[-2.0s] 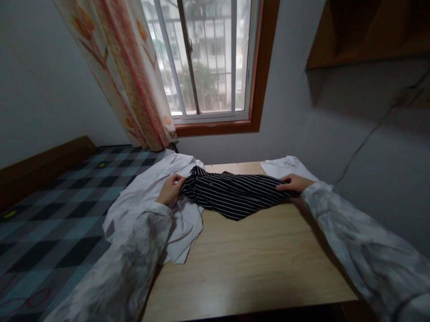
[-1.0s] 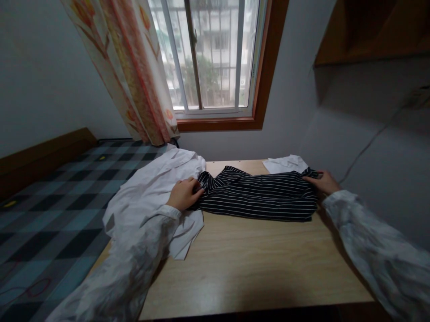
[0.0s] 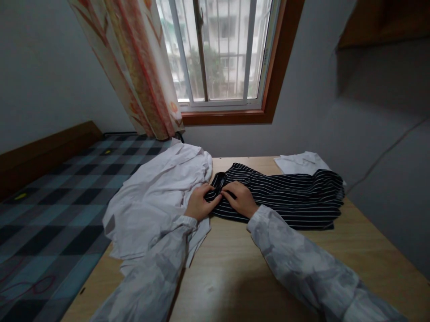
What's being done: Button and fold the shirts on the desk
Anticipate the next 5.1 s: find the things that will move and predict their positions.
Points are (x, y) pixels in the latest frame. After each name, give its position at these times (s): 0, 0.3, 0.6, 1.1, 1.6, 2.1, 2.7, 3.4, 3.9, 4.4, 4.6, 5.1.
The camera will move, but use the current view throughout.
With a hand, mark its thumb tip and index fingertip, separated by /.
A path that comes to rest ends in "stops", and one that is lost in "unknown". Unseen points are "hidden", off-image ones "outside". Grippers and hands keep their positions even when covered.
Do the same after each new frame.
left hand: (222, 195)/(218, 194) (218, 194)/(218, 194) (217, 194)/(219, 194) (221, 197)/(222, 198) (220, 197)/(221, 199) (222, 196)/(223, 196) (221, 195)/(222, 197) (206, 185)/(206, 191) (210, 189)/(208, 196) (223, 196)/(221, 196) (231, 202)/(227, 199) (229, 202)/(227, 204)
right hand: (223, 193)/(221, 194) (226, 189)/(226, 192) (221, 196)/(219, 194) (224, 191)/(224, 194) (223, 196)/(222, 195) (223, 190)/(224, 192) (223, 190)/(224, 193) (236, 191)/(235, 190) (231, 195)/(227, 195) (233, 194)/(232, 196) (232, 196)/(230, 198) (233, 198)/(231, 200)

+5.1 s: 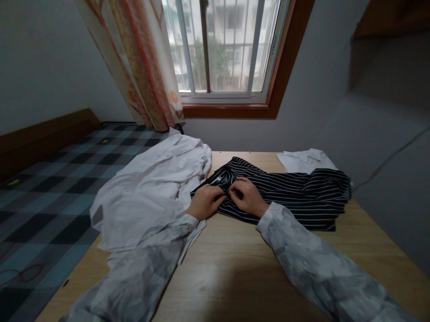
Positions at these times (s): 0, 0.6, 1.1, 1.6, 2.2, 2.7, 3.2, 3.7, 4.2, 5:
black shirt with white stripes: (277, 192) (278, 192) (277, 193) (281, 191) (281, 191) (277, 190) (277, 190) (270, 198) (267, 196) (270, 183)
left hand: (227, 197)/(225, 200) (226, 195)/(225, 197) (227, 195)/(229, 195) (222, 193)/(221, 195) (242, 194)/(233, 199) (249, 199)/(238, 203) (247, 198)/(245, 200) (241, 193)/(242, 195) (240, 194)/(237, 197) (254, 196)/(253, 196)
right hand: (231, 193)/(229, 195) (229, 194)/(228, 195) (235, 183)/(235, 185) (245, 196)/(246, 194) (244, 193)/(245, 194) (245, 190)/(244, 193) (246, 188)/(245, 191) (256, 193)/(259, 188) (258, 194)/(258, 196) (255, 190)/(255, 193)

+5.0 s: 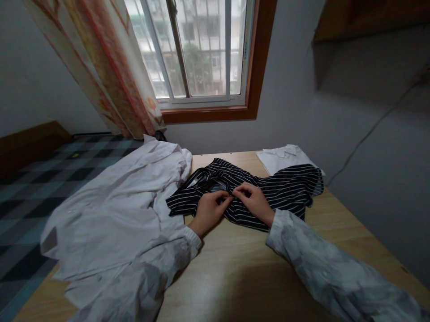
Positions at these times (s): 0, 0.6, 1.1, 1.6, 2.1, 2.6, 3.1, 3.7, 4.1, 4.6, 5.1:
black shirt with white stripes: (247, 183) (248, 182) (247, 182) (241, 191) (242, 189) stops
left hand: (232, 198)/(233, 199) (229, 197)/(231, 197) (232, 201)/(234, 200) (223, 199)/(223, 197) (233, 210)/(236, 206) (239, 205)/(239, 207) (232, 202)/(231, 206) (233, 200)/(233, 206) (231, 201)/(231, 207) (236, 199)/(237, 203) (240, 202)/(239, 206)
right hand: (233, 191)/(234, 195) (231, 194)/(233, 198) (233, 192)/(235, 195) (246, 196)/(247, 192) (244, 198)/(244, 196) (242, 192)/(242, 197) (234, 202)/(235, 200) (237, 198)/(237, 200) (241, 194)/(240, 199) (238, 197)/(238, 200) (239, 197)/(238, 200)

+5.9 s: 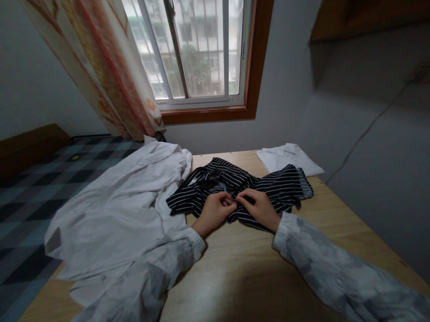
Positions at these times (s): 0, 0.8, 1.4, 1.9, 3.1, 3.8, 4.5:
left hand: (238, 204)/(236, 207) (231, 202)/(230, 202) (226, 196)/(224, 200) (236, 201)/(235, 201) (247, 206)/(248, 208) (242, 204)/(239, 208) (243, 205)/(240, 210)
right hand: (237, 198)/(235, 201) (258, 180)/(258, 184) (253, 205)/(253, 202) (252, 195)/(252, 196) (250, 199)/(250, 203) (281, 174)/(279, 176) (268, 194)/(268, 185)

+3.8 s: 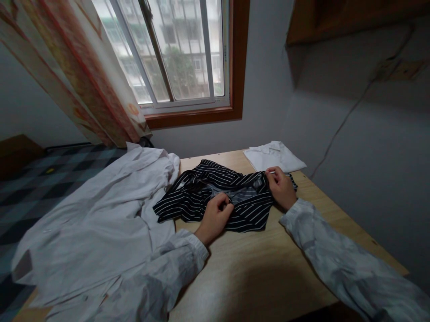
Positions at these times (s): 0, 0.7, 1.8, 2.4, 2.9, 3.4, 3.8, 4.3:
black shirt with white stripes: (227, 190) (227, 191) (210, 203) (196, 217) (188, 227) (178, 231) (175, 222) (114, 180)
left hand: (230, 205)/(227, 209) (231, 206)/(228, 211) (169, 184)/(165, 184) unknown
right hand: (266, 172)/(265, 175) (255, 193)/(255, 184) (227, 208)/(222, 195) (196, 182)/(199, 173) (193, 186)/(196, 180) (191, 188)/(192, 164) (195, 181)/(192, 178) (164, 136)/(163, 126)

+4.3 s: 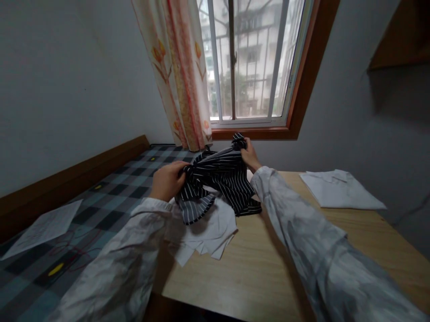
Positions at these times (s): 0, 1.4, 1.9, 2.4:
black shirt with white stripes: (216, 174) (204, 183) (200, 189) (200, 189)
white collared shirt: (340, 190) (340, 190) (342, 184) (307, 199)
left hand: (185, 173)/(192, 167) (211, 202)/(215, 194) (236, 193)/(233, 180) (284, 203)/(273, 201)
right hand: (239, 148)/(238, 140) (251, 187)/(251, 176) (326, 201)/(328, 193) (327, 236)/(310, 217)

